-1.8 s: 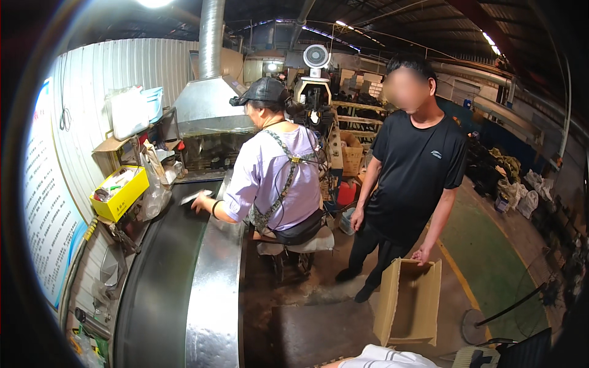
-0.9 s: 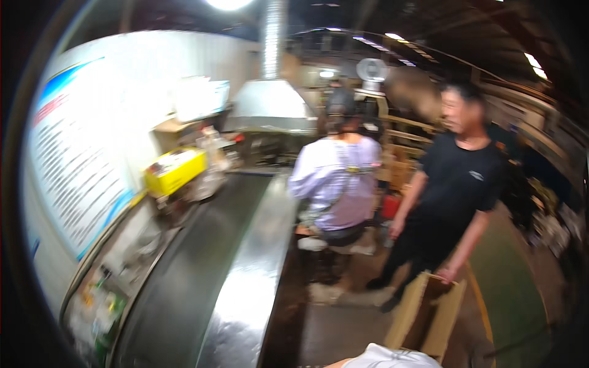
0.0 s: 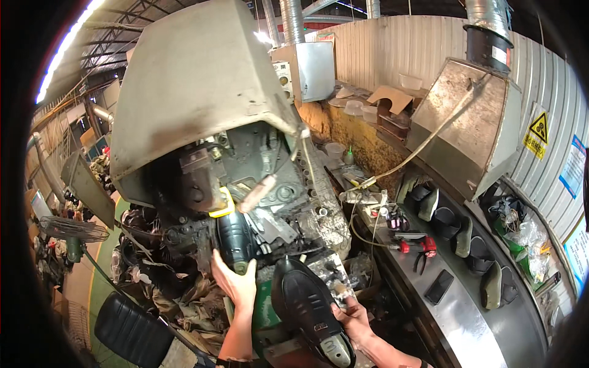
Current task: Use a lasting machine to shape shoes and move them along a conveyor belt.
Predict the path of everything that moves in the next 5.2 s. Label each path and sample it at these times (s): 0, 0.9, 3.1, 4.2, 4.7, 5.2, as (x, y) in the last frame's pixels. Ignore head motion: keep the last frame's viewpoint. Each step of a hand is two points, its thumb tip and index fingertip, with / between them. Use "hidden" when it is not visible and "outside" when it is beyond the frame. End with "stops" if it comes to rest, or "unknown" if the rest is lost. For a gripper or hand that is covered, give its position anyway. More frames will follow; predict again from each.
black shoe on a green last: (236, 239) hidden (190, 340) hidden hidden hidden
black shoe on a green last: (308, 308) (252, 267) (232, 258) stops
black leather shoe upper: (508, 285) (508, 285) (508, 285) (508, 285) (506, 308) (500, 354)
green shoe last: (492, 285) (492, 285) (492, 285) (492, 285) (492, 285) (504, 299)
left hand: (252, 263)/(219, 251) (234, 270)/(245, 269) (177, 343)/(180, 330) (397, 329)/(396, 315) (424, 317)/(420, 307) (478, 321)/(484, 296)
right hand: (333, 307)/(334, 295) (270, 261)/(278, 254) (286, 309)/(282, 295) (512, 356)/(506, 367) (498, 316)/(500, 327) outside

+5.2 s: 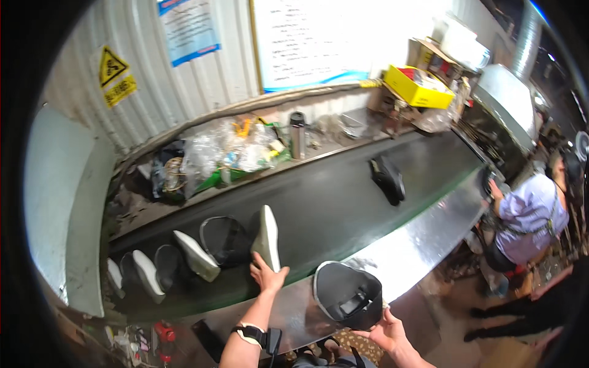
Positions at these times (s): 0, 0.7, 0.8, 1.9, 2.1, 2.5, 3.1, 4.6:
black leather shoe upper: (349, 294) (353, 297) (355, 305) (320, 325) (316, 325) (286, 364) hidden hidden
green shoe last: (267, 239) (316, 314) (311, 311) (336, 340) (338, 341) outside outside hidden
left hand: (285, 269)/(253, 253) (338, 348)/(344, 342) (340, 342)/(343, 334) (304, 297)/(285, 298) (295, 300)/(285, 302) (256, 334)/(251, 338) unknown
right hand: (388, 308)/(370, 305) (387, 307)/(375, 303) (389, 312)/(383, 303) (339, 353)/(343, 333) (341, 354)/(341, 333) (298, 343)/(298, 328) outside unknown

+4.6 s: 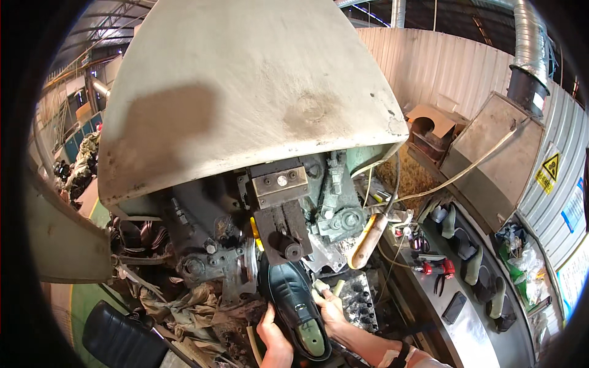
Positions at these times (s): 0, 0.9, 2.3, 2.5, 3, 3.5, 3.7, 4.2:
black shoe on a green last: hidden hidden (367, 339) (408, 343) outside stops
black leather shoe upper: (515, 309) (515, 309) (515, 309) (515, 309) (515, 309) (524, 334) (505, 361) outside
green shoe last: (508, 296) (508, 296) (508, 296) (508, 296) (508, 296) (508, 296) (508, 296) (507, 318)
left hand: (268, 303)/(278, 299) (288, 325)/(287, 324) (372, 310)/(374, 308) (434, 318)/(434, 321) (422, 338)/(416, 336) (457, 329)/(453, 327) (479, 328)/(477, 319) (492, 319)/(491, 310)
right hand: (311, 291)/(311, 283) (332, 288)/(334, 280) outside/(431, 367) (453, 364)/(464, 348) (508, 367)/outside (508, 345)/(507, 349) outside outside

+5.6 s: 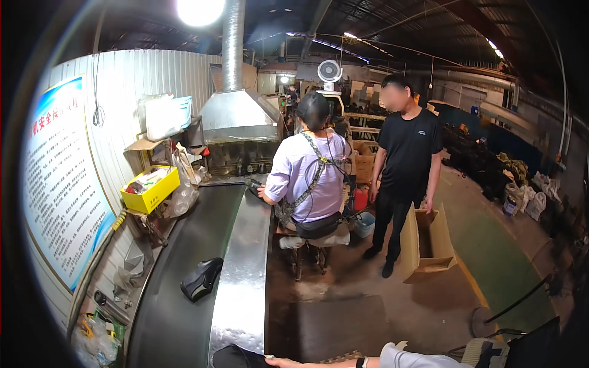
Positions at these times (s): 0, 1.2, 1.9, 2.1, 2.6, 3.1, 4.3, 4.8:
black leather shoe upper: (239, 359) hidden hidden hidden outside outside outside outside
right hand: (266, 362)/(260, 364) outside outside outside outside outside outside outside

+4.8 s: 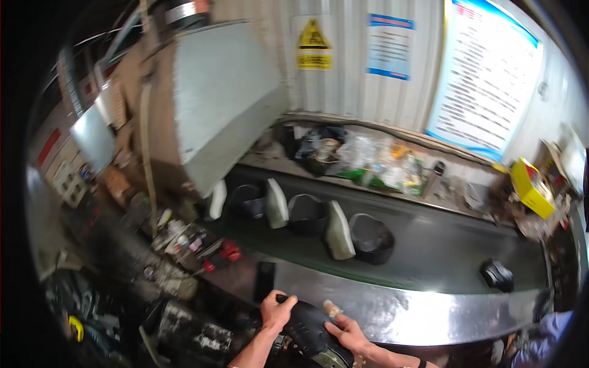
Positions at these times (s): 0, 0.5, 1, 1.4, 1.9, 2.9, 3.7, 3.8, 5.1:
black leather shoe upper: hidden (97, 346) (109, 357) hidden hidden hidden hidden hidden hidden
black leather shoe upper: (311, 331) (205, 355) outside (120, 364) (122, 356) (128, 359) (126, 355) (126, 354) (121, 356)
green shoe last: (329, 359) outside outside outside outside outside outside outside outside
left hand: (294, 298)/(287, 297) (173, 318)/(174, 317) outside/(120, 366) outside/(127, 366) (122, 363)/(126, 357) (133, 365)/(135, 357) outside outside outside
right hand: (325, 326)/(325, 318) (235, 339)/(232, 327) (143, 360)/(144, 352) (130, 350)/(131, 342) (132, 345)/(139, 339) (131, 344)/(132, 339) (138, 347)/(141, 344) (138, 347)/(141, 344) (139, 362)/(136, 346)

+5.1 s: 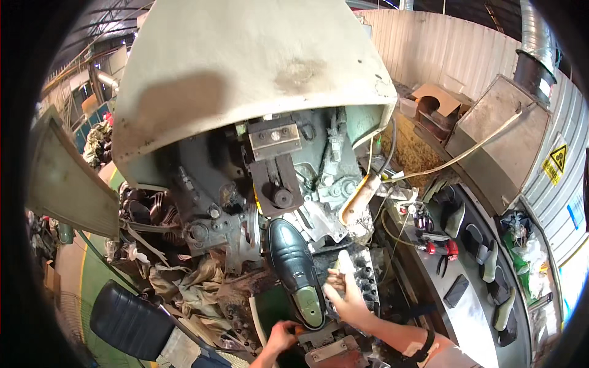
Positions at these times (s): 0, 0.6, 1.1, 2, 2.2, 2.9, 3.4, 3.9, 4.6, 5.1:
black leather shoe upper: hidden (245, 359) (438, 326) hidden hidden hidden hidden hidden hidden hidden
green shoe last: hidden hidden (457, 329) (521, 367) stops
black leather shoe upper: (508, 329) (508, 329) (508, 329) (508, 329) (508, 329) (515, 327) (506, 350) (474, 362) (479, 359) (506, 338)
green shoe last: (504, 309) (504, 309) (504, 309) (504, 309) (504, 309) (506, 314) (494, 339) (462, 330) (466, 331) (467, 332)
left hand: (306, 338)/(298, 327) (178, 333)/(195, 321) (388, 313)/(392, 301) (491, 351)/(499, 340) (482, 336)/(485, 325) (434, 333)/(432, 328) (468, 347)/(462, 343) (459, 342)/(459, 321) (468, 345)/(460, 324) (451, 324)/(444, 311)
right hand: (324, 289)/(331, 269) outside (453, 345)/(452, 329) (482, 337)/(482, 333) (503, 350)/(502, 360) (495, 328)/(506, 323) (477, 357)/(494, 347) outside outside (510, 360)/(522, 351)

